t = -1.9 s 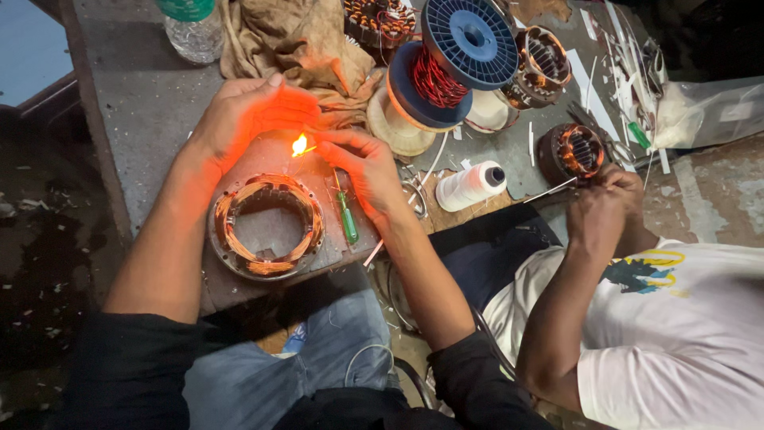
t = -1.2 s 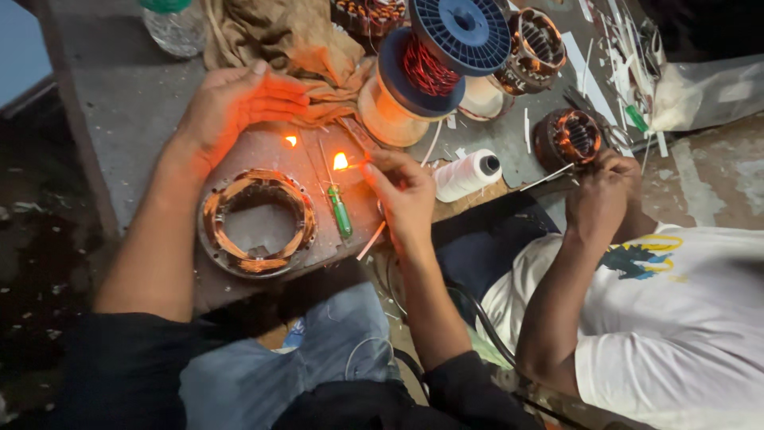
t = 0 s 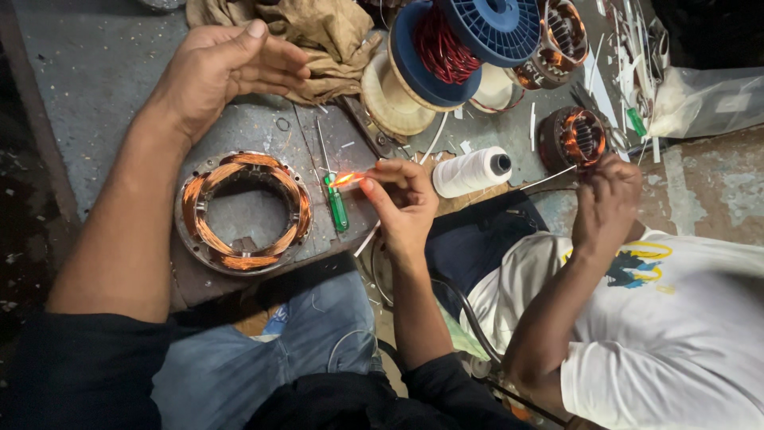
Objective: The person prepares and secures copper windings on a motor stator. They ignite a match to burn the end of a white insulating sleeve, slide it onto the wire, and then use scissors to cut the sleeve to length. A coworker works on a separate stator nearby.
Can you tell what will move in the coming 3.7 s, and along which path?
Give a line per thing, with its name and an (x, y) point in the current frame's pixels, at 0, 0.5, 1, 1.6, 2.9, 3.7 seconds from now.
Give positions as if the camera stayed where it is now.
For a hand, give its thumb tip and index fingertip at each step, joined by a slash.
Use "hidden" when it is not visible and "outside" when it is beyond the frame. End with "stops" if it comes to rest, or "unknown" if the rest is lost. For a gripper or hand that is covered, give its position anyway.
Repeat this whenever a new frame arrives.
thin copper wire piece: (351, 178) (347, 180) (349, 182) (347, 180) (341, 175) (338, 156)
left hand: (266, 19)/(305, 55) (262, 16)/(303, 53) (264, 21)/(301, 55) (263, 22)/(300, 54) (268, 10)/(309, 46) (282, 1)/(323, 41)
right hand: (367, 183)/(382, 163) (364, 186)/(381, 165) (363, 186)/(380, 165) (360, 184)/(377, 163) (355, 181)/(368, 165) (351, 158)/(367, 138)

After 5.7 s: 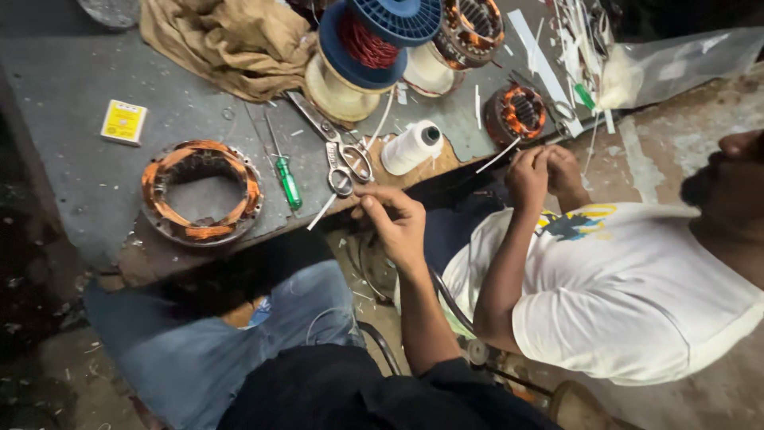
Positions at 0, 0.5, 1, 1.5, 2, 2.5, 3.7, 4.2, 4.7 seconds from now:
thin copper wire piece: (353, 195) (333, 219) (317, 231) (300, 245) (271, 269) hidden hidden hidden hidden
right hand: (366, 201)/(362, 192) (343, 227)/(342, 217) (255, 411)/(227, 415) (322, 253)/(327, 239) (302, 274)/(303, 263) (289, 289)/(292, 290) (240, 377)/(236, 369) (235, 322)/(228, 316) (231, 340)/(226, 330)

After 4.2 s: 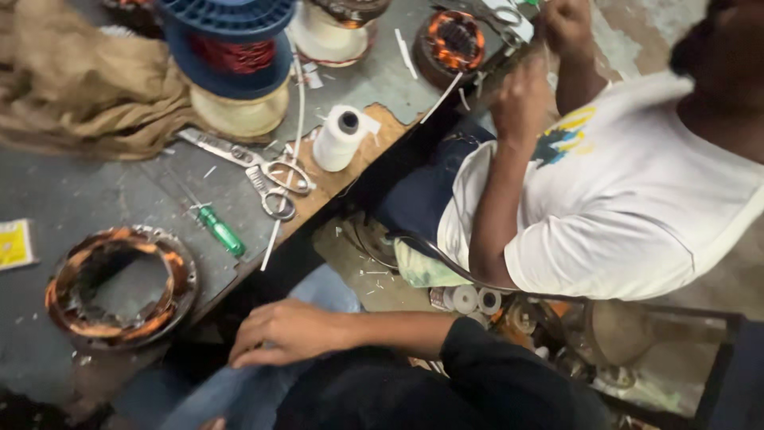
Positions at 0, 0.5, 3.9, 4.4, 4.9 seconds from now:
left hand: (245, 398)/(249, 391) (226, 380)/(230, 374) unknown
right hand: (244, 368)/(237, 363) (250, 382)/(244, 373) outside unknown

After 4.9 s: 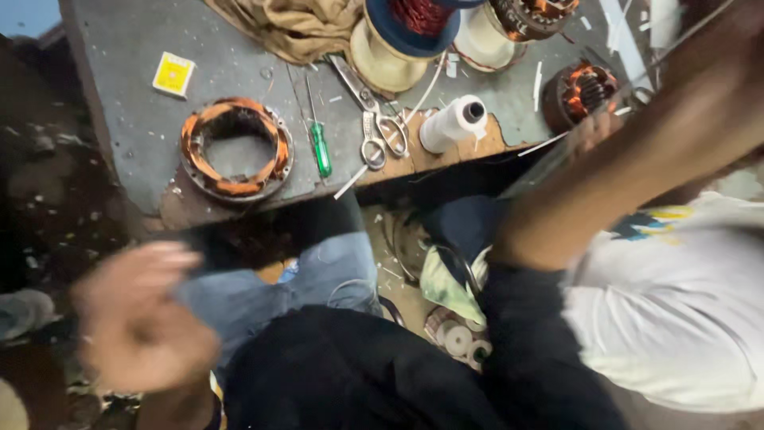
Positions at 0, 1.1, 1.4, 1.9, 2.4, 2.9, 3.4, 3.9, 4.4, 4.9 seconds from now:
long white insulating sleeve: hidden (415, 111) (422, 110) (419, 101) (436, 80) (431, 100) (443, 89) (442, 88) (409, 74) (409, 74)
large metal scissors: (366, 102) (366, 102) (366, 102) (366, 102) (366, 102) (366, 102) (376, 104) (355, 226) (347, 202) (354, 200)
left hand: (185, 289)/(170, 258) (236, 248)/(231, 233) (239, 209)/(216, 171) (261, 200)/(245, 169) (255, 201)/(239, 172) (302, 202)/(295, 191) (307, 189)/(300, 183) (326, 189)/(318, 182) (322, 185)/(316, 173) (324, 188)/(319, 180)

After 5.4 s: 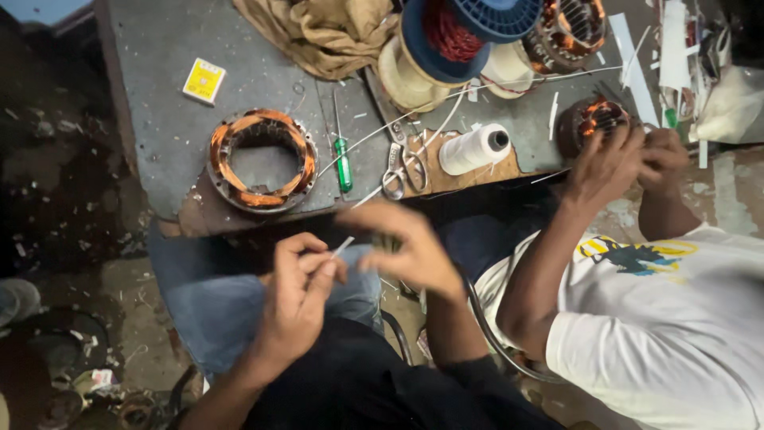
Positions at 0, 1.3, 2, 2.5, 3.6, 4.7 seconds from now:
short white sleeve piece: (340, 248) (522, 269) (472, 264) (470, 270) (453, 274) (441, 250)
left hand: (331, 266)/(322, 245) (400, 263)/(403, 250) (406, 274)/(406, 263) (406, 276)/(406, 264) (390, 265)/(388, 230) (368, 236)/(379, 217)
right hand: (369, 245)/(363, 214) (525, 268)/(572, 259) (461, 267)/(456, 258) (454, 268)/(453, 261) (433, 271)/(434, 264) (421, 248)/(423, 241)

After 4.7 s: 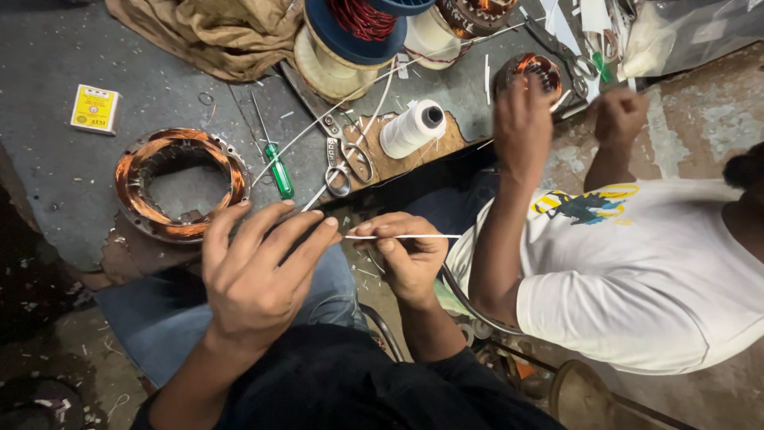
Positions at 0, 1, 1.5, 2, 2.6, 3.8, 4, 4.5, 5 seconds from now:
thin copper wire piece: hidden hidden hidden hidden hidden (378, 231) (378, 241) (372, 248) (371, 248)
short white sleeve piece: (401, 236) (358, 213) (355, 217) (366, 210) (402, 181) (441, 233) (443, 215) (433, 208) (432, 208)
left hand: (320, 241)/(327, 219) (319, 221)/(311, 192) (316, 223)/(303, 193) (307, 219)/(304, 202) (294, 214)/(284, 204) (369, 241)/(363, 231) (365, 250)/(361, 241) (360, 262)/(354, 255) (358, 262)/(354, 257)
right hand: (382, 239)/(382, 232) (337, 219)/(337, 210) (363, 222)/(365, 211) (328, 217)/(330, 205) (391, 170)/(420, 151) (396, 236)/(395, 228) (402, 235)/(424, 199) (404, 229)/(422, 193) (404, 228)/(420, 194)

